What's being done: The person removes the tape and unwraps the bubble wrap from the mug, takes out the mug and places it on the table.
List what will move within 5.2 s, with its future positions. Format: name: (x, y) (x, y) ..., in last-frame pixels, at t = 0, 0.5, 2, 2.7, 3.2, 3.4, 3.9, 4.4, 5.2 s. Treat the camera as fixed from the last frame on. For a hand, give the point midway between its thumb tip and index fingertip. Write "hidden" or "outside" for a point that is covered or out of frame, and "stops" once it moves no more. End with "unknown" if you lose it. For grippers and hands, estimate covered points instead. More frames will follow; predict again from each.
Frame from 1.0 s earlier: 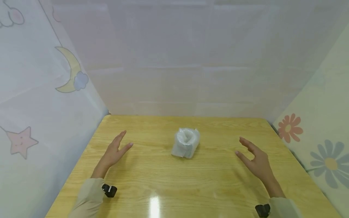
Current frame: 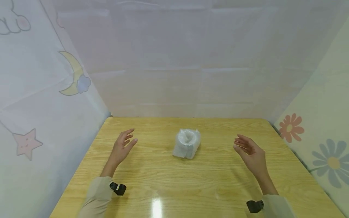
left hand: (138, 135) (144, 134) (163, 133) (169, 133) (174, 134) (176, 134) (180, 135) (182, 136) (185, 136)
right hand: (240, 142) (233, 142) (214, 148) (207, 150) (203, 150) (202, 151) (200, 153) stops

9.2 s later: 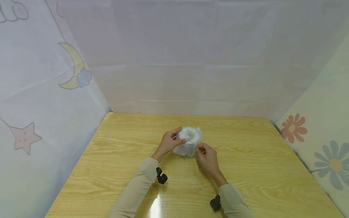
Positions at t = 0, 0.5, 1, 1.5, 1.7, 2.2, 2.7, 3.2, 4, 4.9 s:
right hand: (200, 150) (200, 151) (201, 152) (201, 153) (201, 154) (199, 155) (199, 155) (199, 154) (200, 152) (196, 158)

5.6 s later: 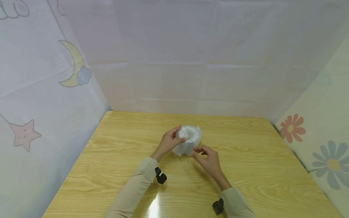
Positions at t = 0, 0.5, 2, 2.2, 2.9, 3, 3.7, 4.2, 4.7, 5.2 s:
left hand: (187, 132) (190, 136) (188, 141) (188, 141) (188, 140) (187, 139) (188, 139) (188, 138) (186, 138) (185, 137)
right hand: (197, 153) (202, 142) (198, 139) stops

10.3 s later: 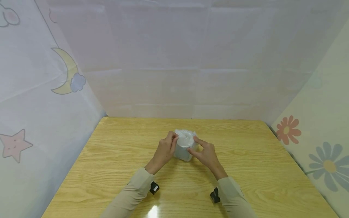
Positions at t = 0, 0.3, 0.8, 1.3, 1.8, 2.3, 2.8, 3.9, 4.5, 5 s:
left hand: (181, 139) (179, 136) (185, 140) (185, 142) (185, 143) (187, 149) (188, 148) (183, 140) (180, 137) (178, 134)

